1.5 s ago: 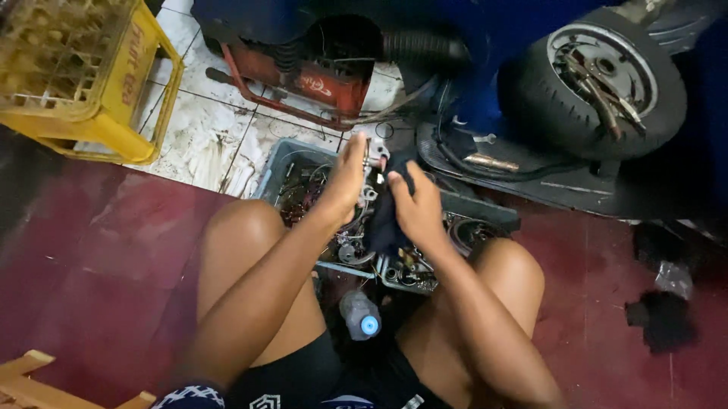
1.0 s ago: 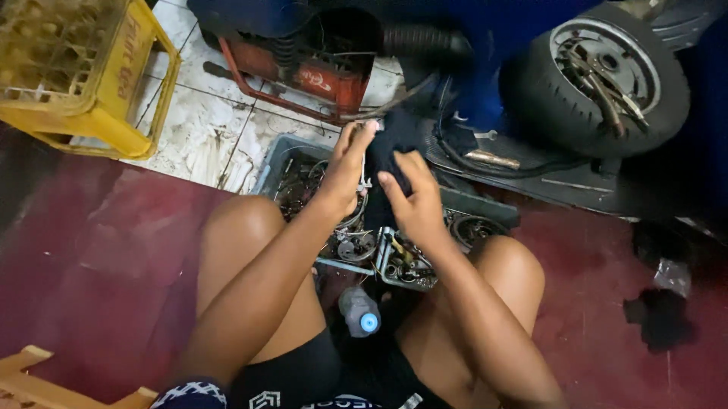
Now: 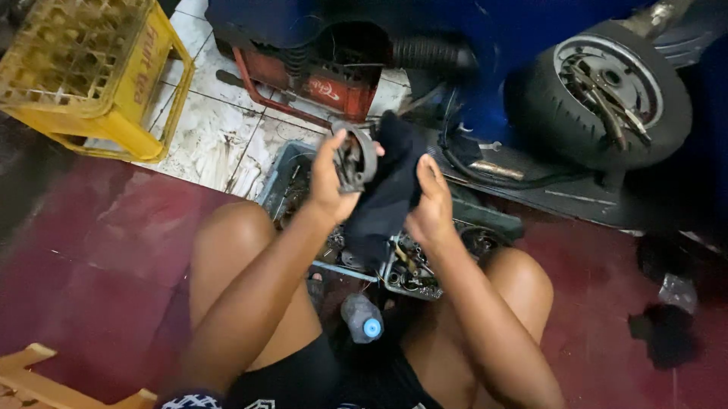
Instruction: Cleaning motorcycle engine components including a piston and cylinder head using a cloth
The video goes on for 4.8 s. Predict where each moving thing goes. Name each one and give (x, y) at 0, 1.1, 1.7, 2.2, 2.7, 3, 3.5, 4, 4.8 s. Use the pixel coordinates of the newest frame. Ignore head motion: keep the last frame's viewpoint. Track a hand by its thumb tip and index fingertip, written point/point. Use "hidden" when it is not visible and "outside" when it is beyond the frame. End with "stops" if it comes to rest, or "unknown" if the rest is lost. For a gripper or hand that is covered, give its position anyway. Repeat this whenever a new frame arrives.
dark navy cloth: (389, 187) (397, 196) (398, 173) (411, 178) (429, 163) (427, 164) (435, 161) (433, 163) (408, 183)
cast metal engine part: (355, 159) (427, 157) (421, 158) (443, 143) (400, 170) (398, 174) (410, 172) (407, 173) (447, 161)
left hand: (346, 134)/(367, 136) (381, 149)/(398, 173) (398, 180)/(405, 186) (393, 200)/(391, 200) (419, 222)/(419, 210) (424, 218)/(425, 204) (424, 216)/(426, 200) (427, 219)/(431, 203) (374, 192)/(382, 179)
right hand: (421, 156)/(408, 156) (449, 160)/(432, 149) (423, 163)/(439, 144) (438, 150)/(469, 132) (400, 183)/(421, 157) (395, 187)/(415, 160) (409, 179)/(425, 160) (409, 179)/(422, 162) (456, 161)/(455, 146)

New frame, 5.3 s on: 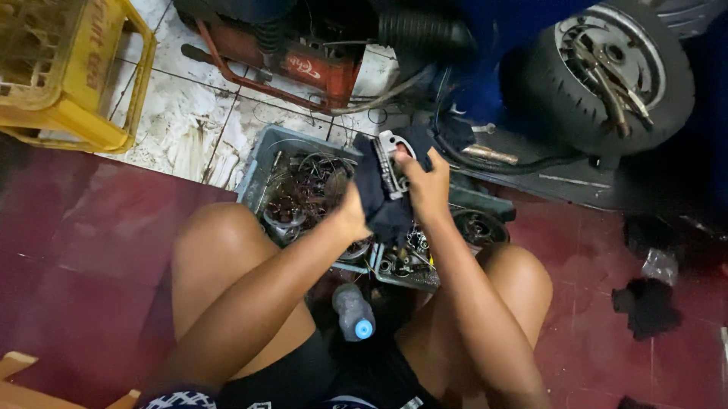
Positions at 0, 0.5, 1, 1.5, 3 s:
dark navy cloth: (381, 193) (375, 194) (367, 185) (375, 186) (357, 205)
cast metal engine part: (395, 162) (373, 174) (371, 178) (384, 205) (399, 186)
left hand: (371, 153)/(400, 162) (367, 147)/(361, 147) (364, 130)/(380, 144) (367, 131)/(371, 151) (349, 152)/(359, 162)
right hand: (399, 156)/(404, 146) (399, 155)/(391, 154) (385, 177)/(405, 157) (405, 163)/(394, 167) (413, 191)/(411, 154)

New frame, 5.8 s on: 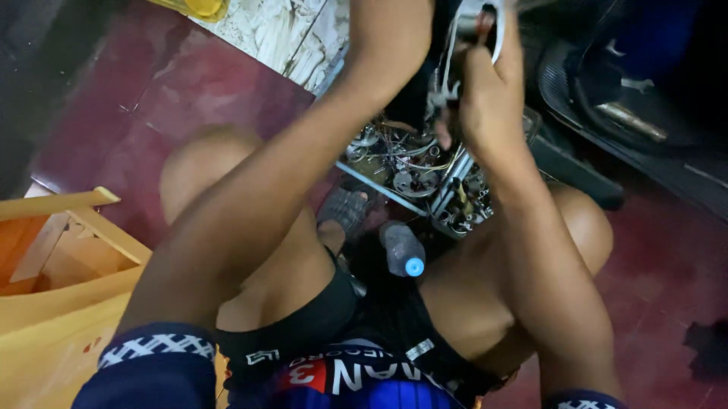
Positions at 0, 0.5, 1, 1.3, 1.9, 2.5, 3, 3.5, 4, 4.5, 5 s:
dark navy cloth: hidden hidden (337, 14) (295, 2) (280, 17) (304, 49) (300, 19) (347, 49) (440, 69) (551, 107) (527, 104)
cast metal engine part: (469, 51) (517, 175) (513, 177) (513, 177) (513, 177) (513, 177) (513, 177) (513, 177) (513, 177) (513, 177) hidden
silver piston: hidden (360, 145) (360, 145) hidden hidden hidden (369, 142) (428, 101) (606, 103) (686, 111) (592, 121)
right hand: (469, 48)/outside (509, 202)/(509, 209) (375, 134)/(385, 136) (338, 152)/(337, 151) (353, 145)/(350, 144) (357, 148)/(358, 141) (366, 149)/(372, 151) (435, 112)/(430, 104) (566, 119)/(547, 124) (629, 132)/(630, 110) (562, 132)/(594, 99)

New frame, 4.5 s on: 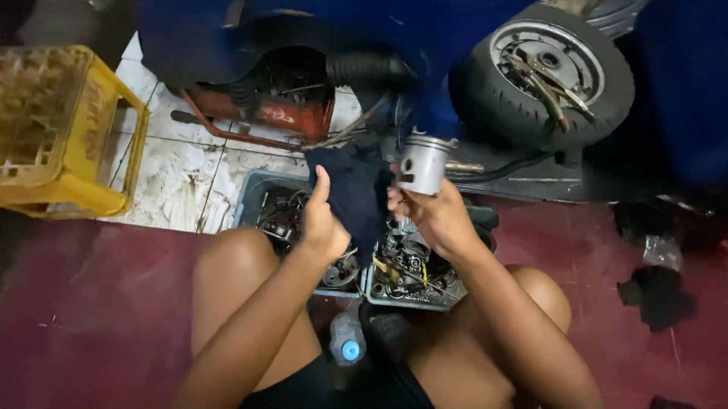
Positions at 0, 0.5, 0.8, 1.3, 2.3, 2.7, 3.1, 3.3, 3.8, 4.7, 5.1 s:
dark navy cloth: (355, 191) (349, 192) (355, 192) (347, 184) (356, 177) (348, 202) (372, 217) (374, 221) (351, 226) (366, 201) (350, 207)
silver piston: (423, 164) (382, 189) (385, 179) (365, 207) (385, 173) (367, 185) (390, 194) (384, 193) (374, 199) (389, 214) (376, 216)
left hand: (322, 167)/(355, 165) (332, 171)/(366, 171) (340, 176)/(363, 167) (323, 158)/(358, 169) (375, 197)/(368, 175) (367, 173)/(350, 168) (367, 171)/(377, 184) (354, 178)/(366, 188) (338, 166)/(350, 180) (368, 200)/(367, 169) (330, 157)/(346, 196)
right hand: (402, 187)/(398, 175) (361, 205)/(381, 174) (368, 189)/(394, 160) (359, 205)/(356, 205) (385, 196)/(399, 150) (375, 203)/(371, 171) (398, 147)/(392, 158) (411, 163)/(401, 185) (402, 159)/(401, 170) (397, 164)/(385, 185) (368, 167)/(370, 193)

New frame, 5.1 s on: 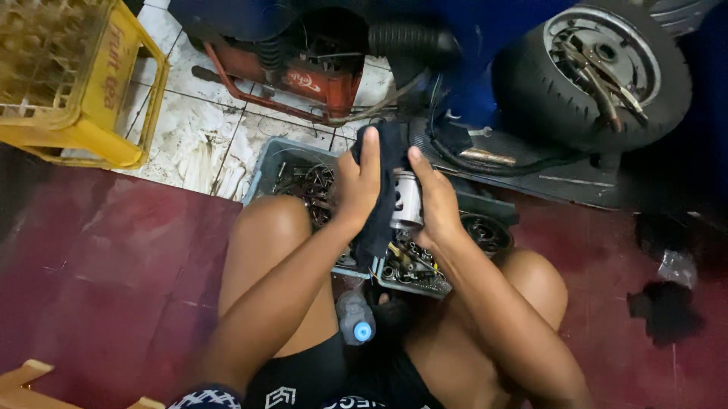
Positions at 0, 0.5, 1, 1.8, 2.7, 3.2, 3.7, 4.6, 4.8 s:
dark navy cloth: (381, 187) (384, 178) (420, 129) (422, 156) (405, 166) (394, 192) (407, 184) (394, 182) (427, 158)
silver piston: (406, 200) (428, 183) (417, 179) (377, 179) (407, 219) (364, 194) (373, 200) (390, 191) (393, 189)
left hand: (368, 131)/(376, 174) (349, 109)/(352, 116) (411, 194)/(411, 158) (384, 169)/(385, 155) (393, 206)/(394, 209) (380, 159)/(357, 133) (368, 148)/(381, 115) (369, 169)/(358, 126) (368, 171)/(353, 126)
right hand: (407, 147)/(404, 175) (432, 142)/(428, 154) (455, 138)/(431, 153) (445, 151)/(437, 135) (424, 130)/(426, 153) (369, 204)/(366, 149) (409, 131)/(403, 145) (383, 152)/(398, 161) (457, 122)/(456, 109)

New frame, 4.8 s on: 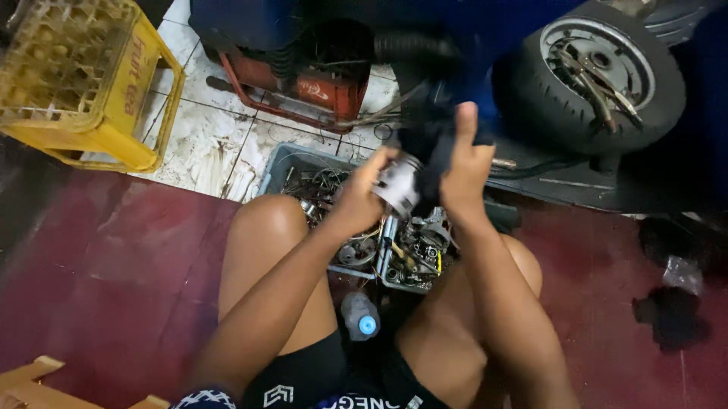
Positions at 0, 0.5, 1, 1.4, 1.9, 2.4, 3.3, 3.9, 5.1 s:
dark navy cloth: (430, 153) (410, 166) (411, 136) (379, 152) (378, 156) (381, 152) (364, 153) (397, 169) (428, 201)
silver piston: (398, 184) (387, 150) (361, 169) (352, 176) (365, 187) (361, 182) (361, 170) (361, 162) (393, 215)
left hand: (374, 167)/(361, 124) (381, 162)/(375, 105) (362, 154)/(370, 139) (369, 162)/(376, 153) (358, 161)/(368, 163) (370, 157)/(374, 158) (378, 163)/(385, 151) (358, 160)/(365, 139) (378, 230)/(396, 185)
right hand: (458, 118)/(457, 108) (410, 109)/(395, 134) (402, 130)/(412, 115) (366, 147)/(379, 137) (365, 152)/(383, 150) (375, 152)/(393, 148) (356, 173)/(361, 159) (386, 157)/(403, 158) (399, 187)/(410, 182)

